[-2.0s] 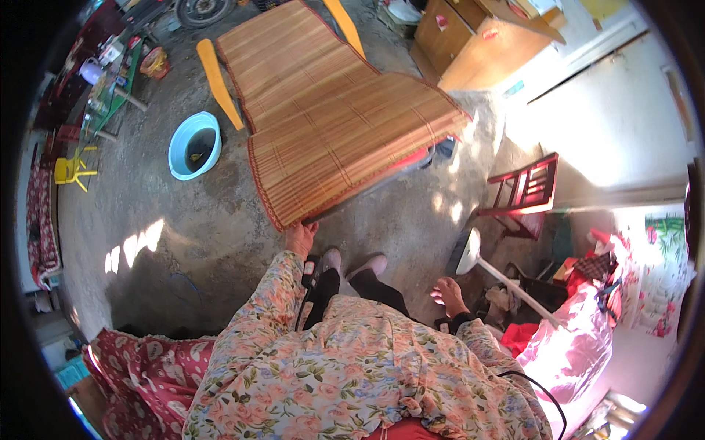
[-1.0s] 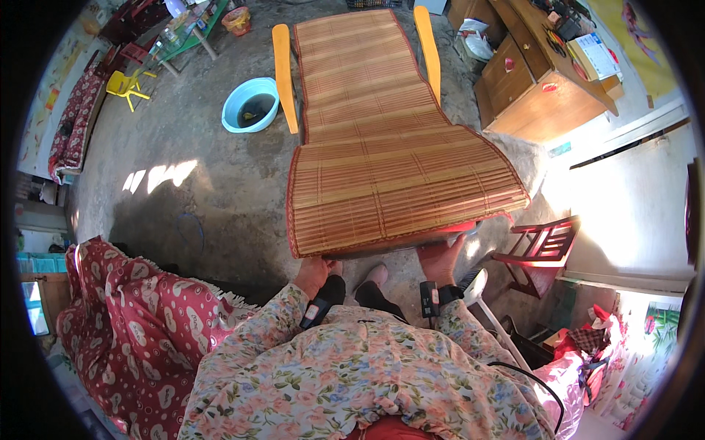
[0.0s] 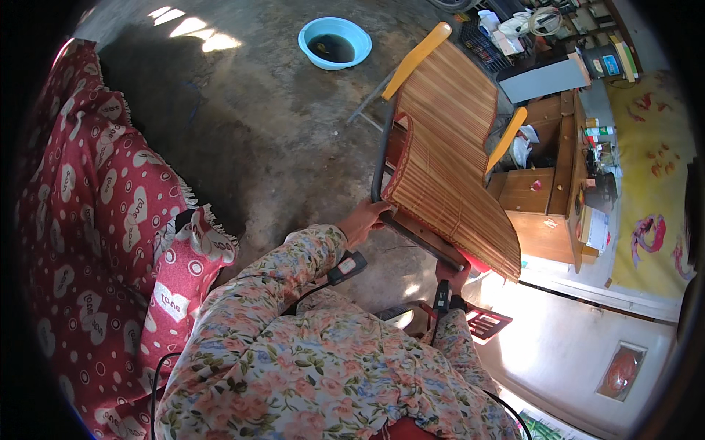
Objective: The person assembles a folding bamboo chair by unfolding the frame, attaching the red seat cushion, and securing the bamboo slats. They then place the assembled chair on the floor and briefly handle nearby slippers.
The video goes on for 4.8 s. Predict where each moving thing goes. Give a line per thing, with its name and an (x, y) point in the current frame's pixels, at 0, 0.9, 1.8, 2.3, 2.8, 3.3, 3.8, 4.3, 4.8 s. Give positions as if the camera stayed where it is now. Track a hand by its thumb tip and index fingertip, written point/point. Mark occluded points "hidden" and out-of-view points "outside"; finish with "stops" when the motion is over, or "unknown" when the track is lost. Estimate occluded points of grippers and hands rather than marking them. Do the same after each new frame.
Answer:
folding lounge chair with bamboo mat: (441, 154) (428, 167) (413, 164) (398, 162) (387, 181) (374, 175) (379, 187) (374, 202) (384, 183)
left hand: (389, 201)/(387, 205) (371, 240)/(372, 239) (324, 211)/(323, 213) (350, 108)/(345, 111) (376, 76)/(366, 75) (377, 72)/(369, 70) (380, 87)/(371, 84) (373, 106)/(360, 94) (383, 87)/(373, 90)
right hand: (469, 258)/(455, 247) (457, 283)/(449, 276) (417, 272)/(404, 265) (367, 250)/(355, 245) (347, 251)/(345, 239) (349, 256)/(346, 245) (392, 295)/(384, 283) (367, 319)/(360, 307) (366, 292)/(359, 275)

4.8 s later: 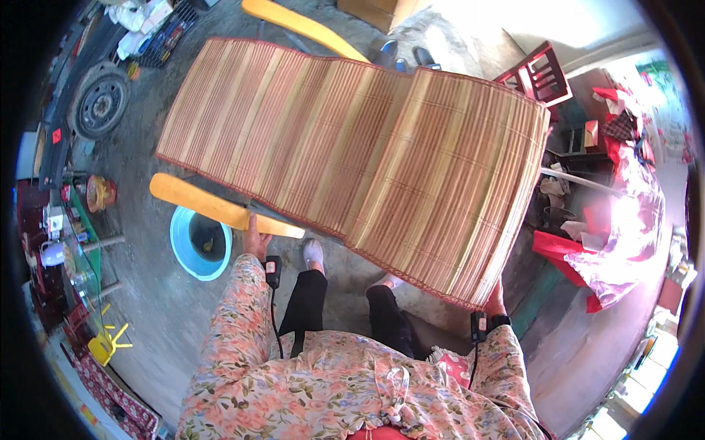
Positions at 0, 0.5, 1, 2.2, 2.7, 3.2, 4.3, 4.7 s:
folding lounge chair with bamboo mat: (358, 159) (351, 150) (338, 136) (327, 128) stops
left hand: (253, 214)/(257, 216) (235, 219)/(234, 223) (218, 298)/(221, 298) (222, 240)/(221, 244) (210, 302)/(213, 298) (205, 336)/(210, 334) (191, 354)/(196, 356) (161, 355)/(164, 356)
right hand: (501, 268)/(481, 262) (491, 290)/(482, 288) (472, 277)/(482, 272) (406, 328)/(403, 327) (408, 303)/(403, 301) (371, 273)/(371, 272) (238, 236)/(244, 238) (174, 287)/(174, 281)

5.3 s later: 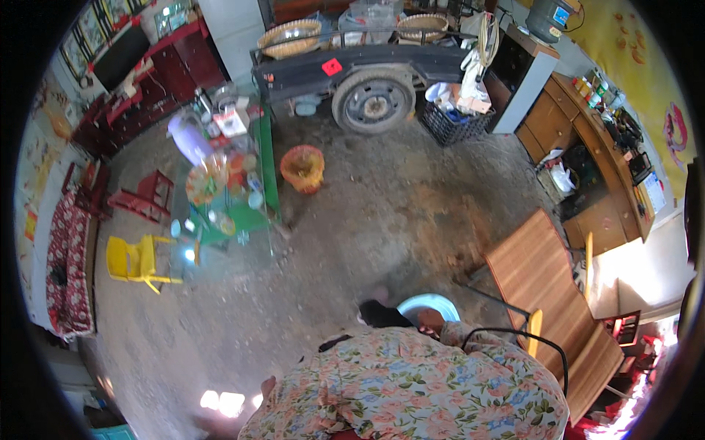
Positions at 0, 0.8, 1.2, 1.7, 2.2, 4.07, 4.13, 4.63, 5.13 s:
folding lounge chair with bamboo mat: (551, 308) (551, 308) (551, 308) (551, 308) (551, 308) (542, 327) (542, 328) (539, 326) (540, 333)
left hand: (278, 375)/(273, 377) (310, 197)/(308, 202) (402, 134)/(398, 137) (462, 140)/(456, 141) (547, 174)/(544, 176) (603, 266)/(598, 268) (602, 264)/(597, 265) (596, 256)/(590, 257) (592, 263)/(587, 264)
right hand: (416, 321)/(422, 324) (458, 287)/(454, 290) (444, 280)/(440, 284) (513, 261)/(507, 263) (515, 295)/(506, 301) (537, 344)/(531, 340) (536, 342)/(530, 339) (530, 334)/(524, 332) (538, 312)/(531, 311)

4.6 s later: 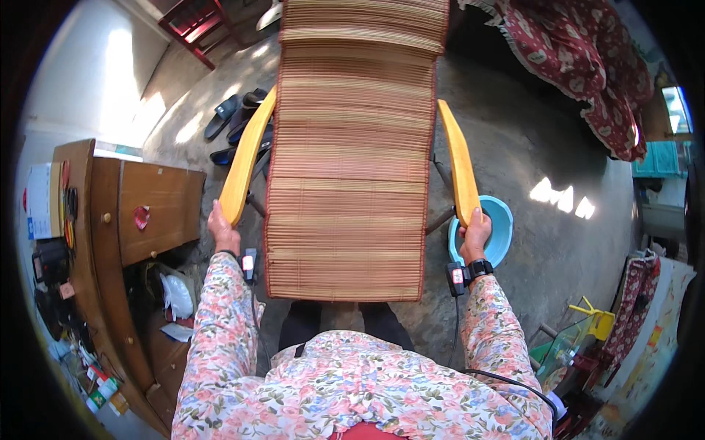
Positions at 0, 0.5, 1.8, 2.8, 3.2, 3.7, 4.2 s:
folding lounge chair with bamboo mat: (352, 148) (358, 141) (364, 124) (364, 111) stops
left hand: (215, 201)/(223, 203) (236, 197)/(243, 201) (102, 73)/(109, 71) (144, 25)/(151, 25) (157, 12)/(162, 15) outside outside
right hand: (479, 208)/(474, 212) (462, 234)/(461, 238) (238, 214)/(262, 193) (254, 222)/(274, 202) (246, 220)/(271, 204) (239, 219)/(267, 208) (256, 159)/(279, 158)

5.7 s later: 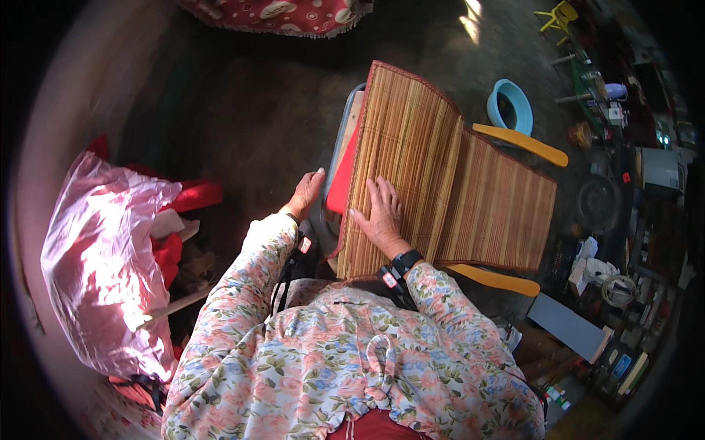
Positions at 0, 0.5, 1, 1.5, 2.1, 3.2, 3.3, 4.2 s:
folding lounge chair with bamboo mat: (446, 187) (444, 192) (430, 180) (377, 166) (363, 172) (359, 180) (363, 177) (365, 167)
left hand: (324, 170)/(324, 176) (337, 157)/(347, 170) (311, 126)/(322, 139) (239, 96)/(258, 111) (230, 104)/(248, 116) (230, 114)/(241, 124) (226, 115)/(237, 125) (233, 108)/(241, 115)
right hand: (355, 212)/(372, 181) (354, 208)/(384, 181) (326, 174)/(356, 147) (244, 145)/(273, 111) (354, 236)/(361, 242) (412, 281)/(409, 289) (436, 297)/(432, 306) (462, 292)/(455, 291)

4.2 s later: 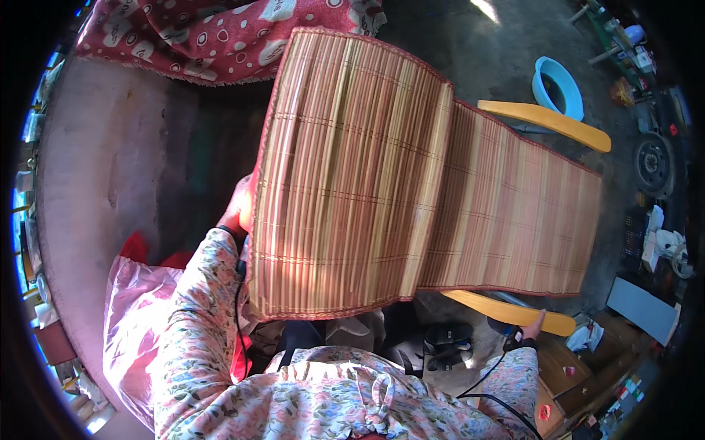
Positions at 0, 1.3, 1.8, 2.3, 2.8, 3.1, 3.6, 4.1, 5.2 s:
folding lounge chair with bamboo mat: (424, 192) (434, 194) (440, 209) (417, 200) (388, 195) (401, 192) (393, 205) (368, 186) (296, 183)
left hand: (261, 172)/(273, 176) (235, 174)/(247, 173) (242, 170)/(258, 179) (253, 187)/(255, 174) (247, 199)/(257, 197) (255, 209)/(261, 223) (257, 242)/(275, 246) (237, 237)/(256, 243) (142, 229)/(148, 235)
right hand: (547, 310)/(538, 308) (534, 301)/(525, 303) (526, 309)/(515, 307) (461, 310)/(458, 313) (409, 238)/(420, 230) (452, 270)/(455, 271) (434, 235)/(441, 221) (441, 221)/(440, 215) (223, 197)/(261, 169)

